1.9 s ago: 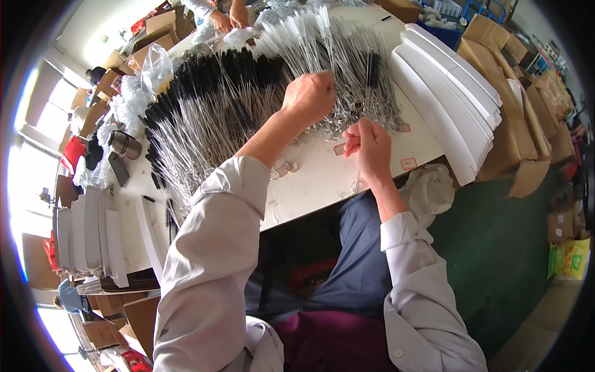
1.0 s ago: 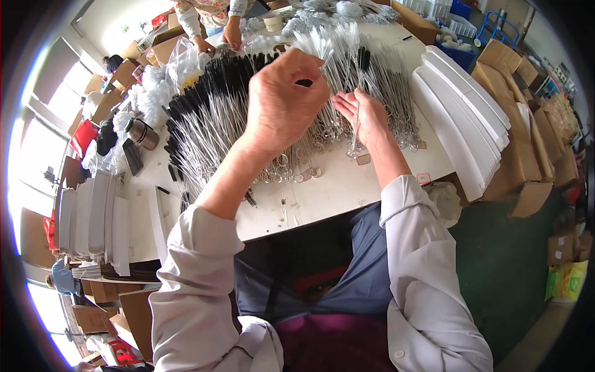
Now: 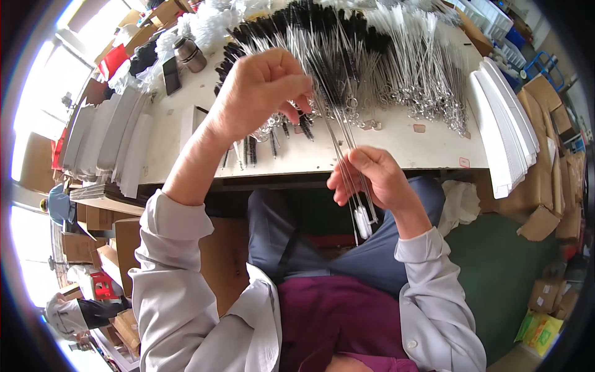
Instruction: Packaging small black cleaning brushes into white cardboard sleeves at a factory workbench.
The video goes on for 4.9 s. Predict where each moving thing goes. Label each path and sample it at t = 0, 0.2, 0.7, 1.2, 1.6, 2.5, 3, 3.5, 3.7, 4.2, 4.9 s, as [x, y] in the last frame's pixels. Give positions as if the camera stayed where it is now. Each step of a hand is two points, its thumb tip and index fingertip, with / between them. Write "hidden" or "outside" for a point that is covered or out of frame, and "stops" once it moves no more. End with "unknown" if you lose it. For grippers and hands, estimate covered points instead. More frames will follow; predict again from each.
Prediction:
bunch of wire cleaning brushes: [346, 156] [327, 163] [324, 179] [322, 191] [314, 194] [294, 230] [295, 229] [295, 232] [294, 232] [297, 231] [306, 219]
long white cardboard sleeve: [188, 128] [188, 128] [188, 128] [188, 128] [188, 155] [187, 164] [195, 180] [197, 179] [198, 182] [197, 172] [209, 173]
left hand: [307, 78]/[302, 84] [284, 97]/[279, 102] [281, 139]/[277, 137] [245, 161]/[234, 148] [205, 183]/[188, 182] [216, 167]/[222, 157] [217, 174]/[224, 166] [217, 177]/[226, 168] [216, 177]/[225, 169] [223, 177]/[234, 169] [233, 177]/[245, 175]
right hand: [355, 149]/[338, 169] [344, 175]/[330, 189] [334, 188]/[321, 204] [327, 196]/[320, 213] [318, 198]/[319, 214] [300, 234]/[302, 250] [298, 235]/[302, 239] [300, 234]/[302, 251] [300, 234]/[301, 250] [305, 230]/[308, 247] [314, 218]/[320, 235]

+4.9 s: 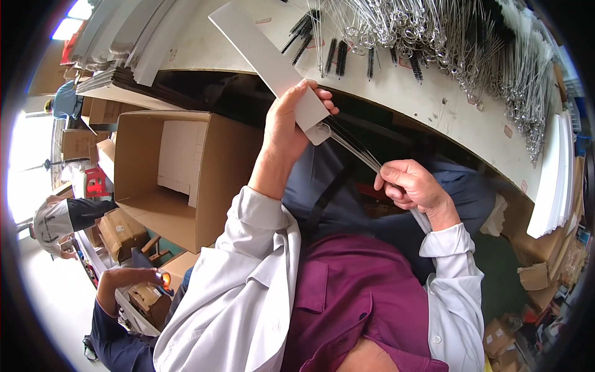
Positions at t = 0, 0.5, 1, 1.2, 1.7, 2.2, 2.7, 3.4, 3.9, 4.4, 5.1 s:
bunch of wire cleaning brushes: [372, 165] [362, 157] [341, 138] [358, 145] [402, 163] [390, 170] [387, 169] [383, 168] hidden hidden hidden
long white cardboard sleeve: [271, 67] [302, 81] [266, 87] [309, 102] [332, 143] [327, 175] [327, 180] [330, 184] [348, 187] [354, 187] [356, 190]
left hand: [302, 82]/[316, 85] [332, 102]/[343, 105] [295, 90]/[310, 92] [335, 116]/[354, 117] [349, 196]/[360, 168] [348, 178]/[350, 154] [348, 183]/[349, 160] [353, 191]/[355, 163] [364, 200]/[375, 154] [366, 196]/[380, 157] [365, 194]/[378, 163]
right hand: [382, 168]/[380, 188] [360, 153]/[357, 173] [378, 171]/[374, 180] [359, 144]/[355, 143] [385, 164]/[387, 168] [404, 166]/[402, 157] [399, 163]/[395, 163] [386, 166]/[386, 163] [402, 175]/[398, 162] [389, 176]/[391, 164] [391, 171]/[394, 164]

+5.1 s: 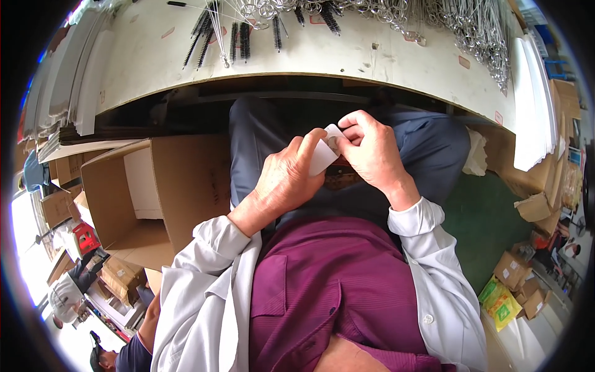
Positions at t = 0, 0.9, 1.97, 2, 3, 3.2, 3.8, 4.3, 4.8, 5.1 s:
long white cardboard sleeve: [299, 170] [299, 171] [294, 173] [292, 171] [303, 161] [298, 161] [277, 185] [283, 186] [292, 185] [294, 183]
left hand: [319, 169]/[321, 134] [319, 170]/[318, 133] [316, 170]/[314, 135] [315, 170]/[313, 135] [323, 158]/[312, 126] [322, 154]/[301, 126] [313, 163]/[293, 144] [311, 167]/[295, 145] [324, 172]/[308, 143] [325, 173]/[311, 144]
right hand: [338, 138]/[340, 129] [343, 138]/[348, 137] [331, 152]/[326, 144] [335, 150]/[328, 141] [325, 125]/[321, 113] [329, 118]/[322, 114] [307, 137]/[300, 138] [309, 146]/[306, 145] [320, 144]/[320, 148] [324, 142]/[325, 150]

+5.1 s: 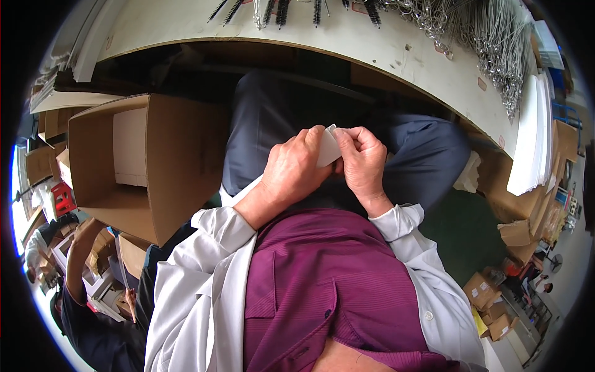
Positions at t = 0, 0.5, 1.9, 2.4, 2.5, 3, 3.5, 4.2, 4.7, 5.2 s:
long white cardboard sleeve: [296, 166] [304, 163] [308, 165] [307, 165] [309, 165] [307, 165] [292, 170] [113, 43] [98, 24] [108, 11]
left hand: [329, 161]/[321, 129] [328, 158]/[320, 128] [328, 163]/[321, 134] [327, 162]/[323, 133] [325, 161]/[323, 133] [324, 163]/[320, 132] [326, 163]/[320, 142] [130, 57]/[124, 57] [110, 31]/[110, 27] [162, 20]/[161, 13]
right hand: [336, 129]/[335, 138] [336, 141]/[335, 133] [341, 145]/[337, 150] [325, 155]/[334, 130] [324, 156]/[334, 130] [323, 158]/[331, 130] [333, 153]/[332, 133] [380, 55]/[380, 51] [379, 59]/[380, 56] [403, 71]/[407, 67]

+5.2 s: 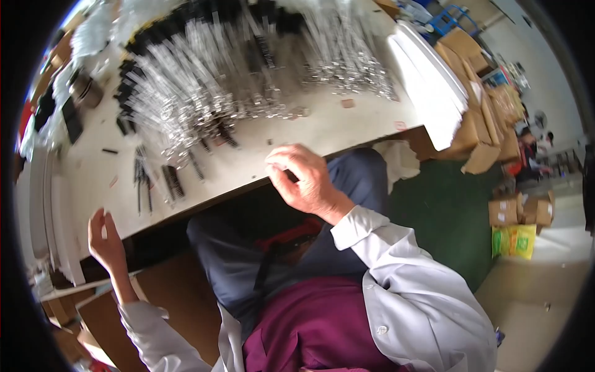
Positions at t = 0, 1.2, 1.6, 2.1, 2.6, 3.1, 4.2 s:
long white cardboard sleeve: [420, 88] [416, 84] [386, 57] [256, 193] [237, 197] [227, 212] [241, 215]
left hand: [105, 219]/[100, 212] [231, 228]/[229, 221] [251, 221]/[250, 208] [281, 209]/[286, 164] [262, 200]/[258, 164] [265, 206]/[263, 170] [275, 219]/[270, 184]
right hand: [275, 164]/[275, 160] [427, 122]/[438, 106] [419, 125]/[436, 101] [316, 205]/[302, 177] [309, 181]/[313, 155] [298, 184]/[298, 173] [301, 206]/[290, 174]

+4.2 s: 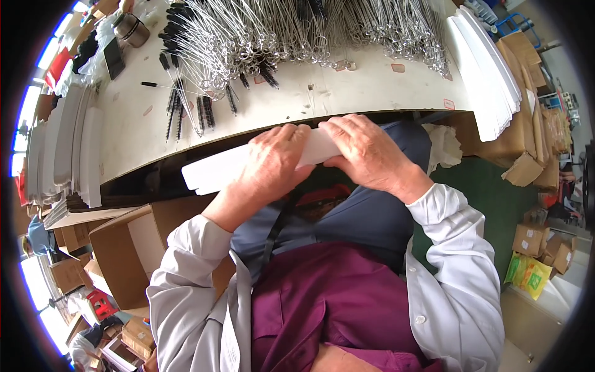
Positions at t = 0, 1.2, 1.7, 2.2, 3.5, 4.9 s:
long white cardboard sleeve: [270, 156] [297, 109] [303, 110] [316, 101] [309, 89] [328, 127]
left hand: [303, 166]/[305, 129] [306, 122]/[297, 92] [292, 127]/[293, 95] [315, 121]/[311, 91] [240, 128]/[238, 94] [254, 169]/[264, 148]
right hand: [333, 159]/[327, 123] [353, 113]/[341, 87] [323, 119]/[313, 91] [344, 114]/[341, 83] [362, 92]/[370, 68] [374, 118]/[389, 90]

